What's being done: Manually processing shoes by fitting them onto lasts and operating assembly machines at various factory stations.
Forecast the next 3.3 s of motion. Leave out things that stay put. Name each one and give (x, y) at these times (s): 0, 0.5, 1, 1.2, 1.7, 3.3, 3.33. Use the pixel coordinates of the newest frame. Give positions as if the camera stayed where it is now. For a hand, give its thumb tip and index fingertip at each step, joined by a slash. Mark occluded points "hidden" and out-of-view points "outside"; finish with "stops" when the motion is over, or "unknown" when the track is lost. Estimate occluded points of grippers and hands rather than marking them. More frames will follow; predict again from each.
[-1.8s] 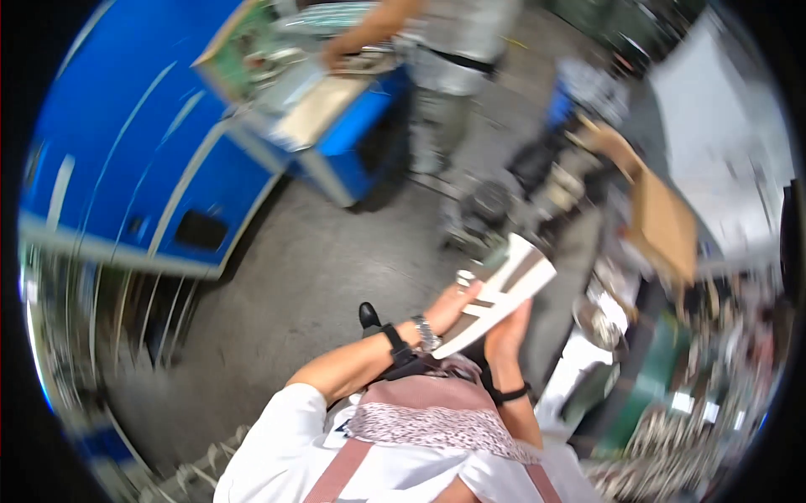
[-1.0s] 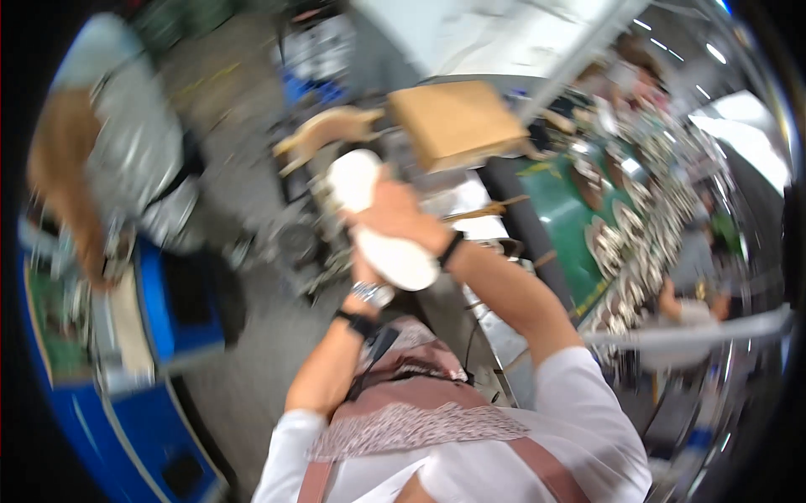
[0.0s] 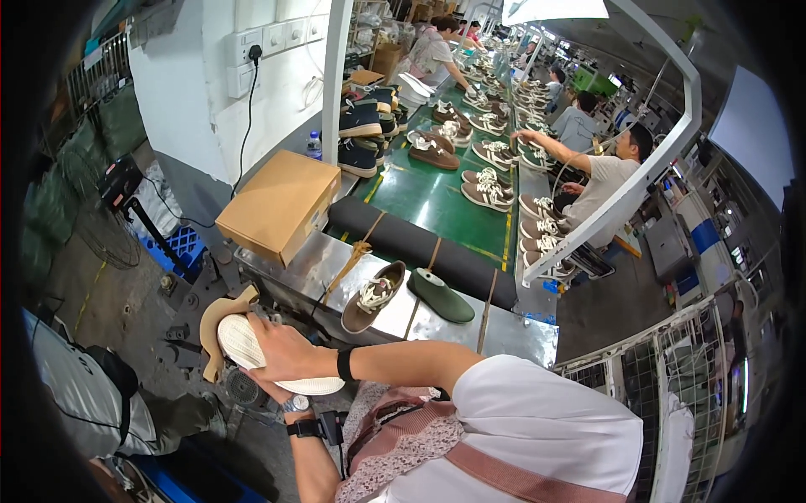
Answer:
brown sneaker with white stripes: (277, 355) (320, 437) (353, 410) (404, 328) (404, 303) (482, 239) (482, 239)
brown sneaker with white stripes: (373, 297) (373, 297) (373, 297) (373, 297) (381, 280) (500, 231) (500, 231)
green shoe last: hidden (253, 373) (339, 301) (432, 263) (446, 291) (468, 358) (469, 362)
green shoe last: (440, 296) (440, 296) (440, 296) (440, 296) (440, 296) (461, 333) (465, 336)
left hand: (245, 365)/(259, 338) (298, 443)/(299, 424) (344, 416)/(327, 406) (391, 338)/(376, 318) (386, 319)/(370, 307) (443, 336)/(432, 348) (447, 343)/(437, 355)
right hand: (256, 367)/(254, 313) (258, 365)/(253, 372) (363, 339)/(365, 290) (438, 288)/(454, 260) (447, 306)/(453, 288) (448, 357)/(459, 362) (451, 364)/(461, 367)

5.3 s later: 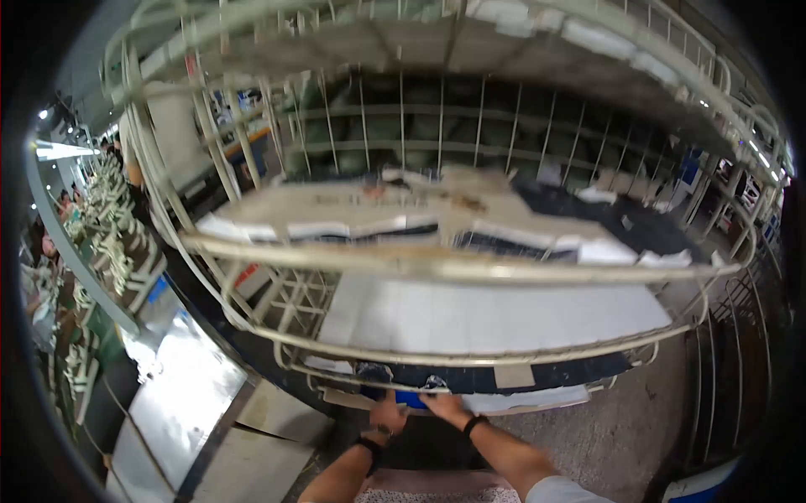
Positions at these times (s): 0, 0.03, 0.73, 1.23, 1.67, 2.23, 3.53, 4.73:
right hand: (427, 393)/(432, 383) (424, 402)/(434, 388) outside outside unknown

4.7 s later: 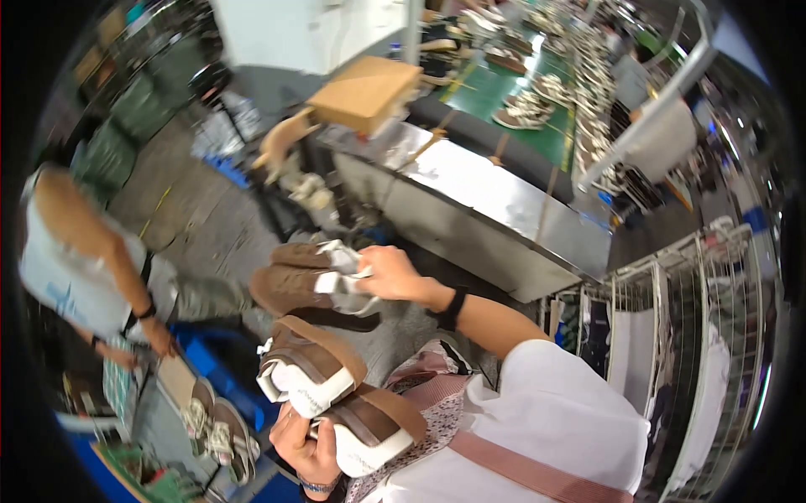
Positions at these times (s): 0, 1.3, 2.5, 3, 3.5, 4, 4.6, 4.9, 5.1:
pair of brown shoes with gum soles: (338, 395) (483, 94) (479, 86) stops
pair of brown shoes with gum soles: (312, 284) (585, 144) (485, 63) stops
brown sneaker with white stripes: (233, 440) (233, 440) (233, 440) (233, 440) (237, 439) (237, 421) (336, 397) (377, 327) (393, 282)
brown sneaker with white stripes: (199, 415) (199, 415) (199, 415) (199, 415) (199, 415) (203, 418) (336, 279) hidden hidden
green shoe last: hidden hidden hidden hidden (243, 482) (242, 460) (348, 449) (373, 390) (374, 345)
left hand: (331, 420)/(318, 392) (469, 99)/(467, 103) (461, 146)/(456, 144) (375, 259)/(365, 264) (249, 440)/(229, 447) (241, 423)/(229, 423) (356, 402)/(328, 411) (395, 336)/(365, 339) (410, 293)/(379, 287)
right hand: (362, 286)/(364, 273) (606, 165)/(608, 163) (476, 131)/(475, 131) (430, 231)/(424, 232) (253, 342)/(245, 339) (213, 415)/(194, 411) (349, 272)/(332, 263) (409, 256)/(386, 247) (435, 224)/(418, 222)

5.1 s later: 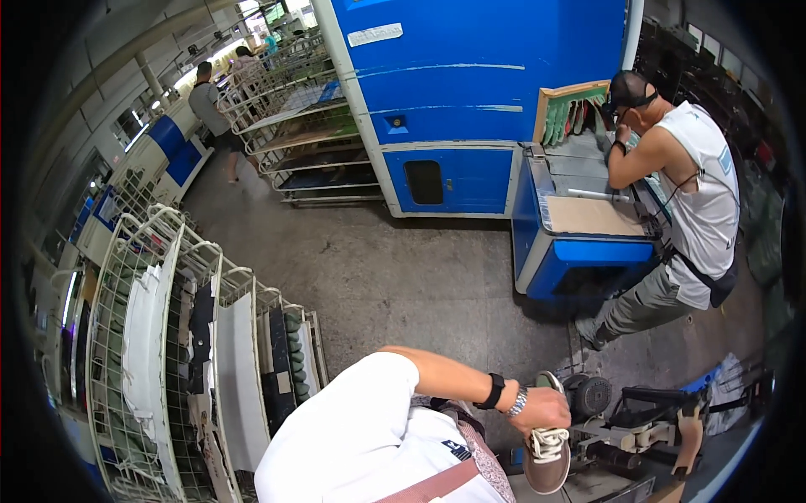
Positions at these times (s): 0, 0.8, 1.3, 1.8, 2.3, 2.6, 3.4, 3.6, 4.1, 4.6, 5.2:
brown sneaker with white stripes: (547, 436) outside outside (606, 500) (626, 472) (606, 487) (622, 483) (622, 481) (612, 483) (596, 490) (605, 430)
green shoe last: (545, 384) (580, 473) (577, 472) hidden hidden hidden hidden hidden hidden hidden (615, 489)
left hand: (526, 438)/(557, 425) outside (529, 491)/(572, 484) (576, 483)/(619, 468) (597, 481)/(620, 460) (570, 487)/(596, 476) (585, 494)/(606, 471) (584, 496)/(603, 471) (585, 497)/(596, 490) (562, 495)/(582, 489) (558, 436)/(573, 434)
right hand: (520, 499)/(534, 492) (536, 464)/(530, 454) outside/(555, 495) (619, 490)/(631, 494) (638, 462)/(653, 471) (609, 481)/(634, 490) (630, 476)/(643, 486) (627, 469)/(642, 481) (618, 471)/(636, 486) (597, 488)/(614, 502) outside/(633, 472)

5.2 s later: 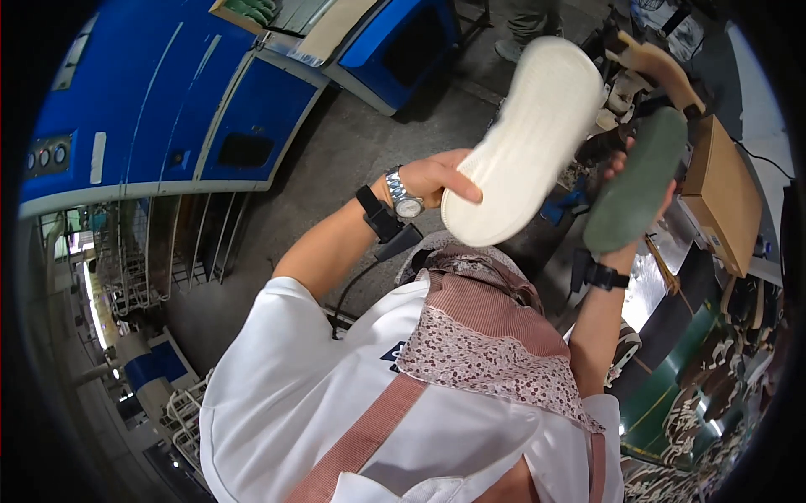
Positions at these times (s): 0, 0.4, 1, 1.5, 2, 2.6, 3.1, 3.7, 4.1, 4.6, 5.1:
brown sneaker with white stripes: (523, 141) (626, 174) (671, 287) (642, 291) (656, 304) (656, 304) (656, 304) (557, 217) (493, 243) (595, 337) (619, 330)
brown sneaker with white stripes: (622, 352) (622, 352) (603, 351) (621, 351) (632, 182) (623, 189) (622, 199) (643, 306) (643, 306) (643, 306) (643, 298)
green shoe last: (637, 180) (647, 374) (572, 415) stops
green shoe last: hidden hidden (616, 339) hidden hidden hidden hidden (618, 158) (628, 194) (606, 422) (554, 407)
left hand: (482, 199)/(514, 173) (611, 192)/(613, 190) (629, 271)/(642, 261) (630, 304)/(626, 287) (620, 141)/(633, 175) (591, 176)/(598, 206) (611, 148)/(634, 173) (558, 186)/(560, 215) (503, 237)/(513, 214) (593, 329)/(624, 300) (615, 307)/(645, 297)
right hand: (676, 184)/(639, 144) (656, 385)/(653, 362) (582, 363)/(608, 378) (630, 370)/(633, 354) (638, 157)/(661, 166) (613, 163)/(652, 165) (610, 167)/(660, 168) (637, 181)/(614, 162) (630, 207)/(630, 182) (585, 417)/(602, 441) (550, 394)/(563, 409)

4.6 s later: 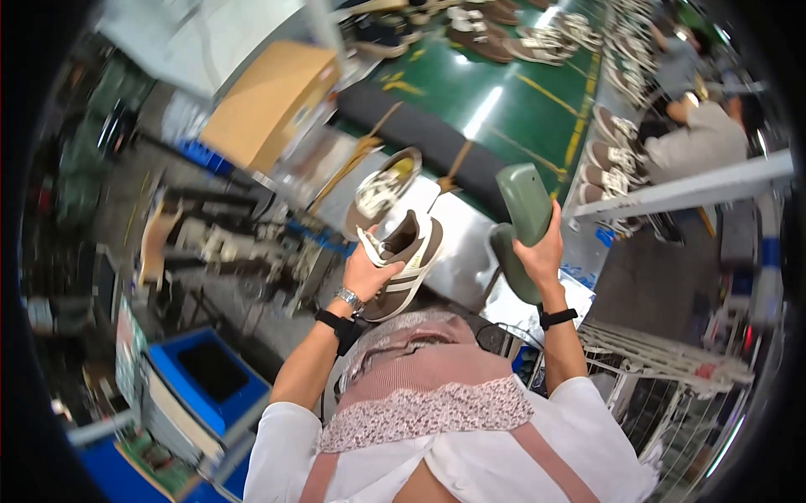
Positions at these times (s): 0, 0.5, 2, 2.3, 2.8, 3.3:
brown sneaker with white stripes: (403, 267) (407, 224) hidden hidden hidden hidden
green shoe last: (513, 262) (513, 262) (502, 358) (498, 451) (497, 463) (492, 433)
green shoe last: (525, 204) (521, 262) (497, 361) (475, 422) (462, 436) (479, 433)
left hand: (399, 265)/(372, 226) (395, 220)/(384, 180) (481, 324)/(472, 325) (475, 410)/(470, 402) (496, 423)/(478, 426) (485, 409)/(486, 402)
right hand: (517, 238)/(552, 199) (503, 273)/(523, 250) (479, 369)/(478, 356) (454, 422)/(455, 425) (448, 432)/(441, 437) (464, 427)/(464, 437)

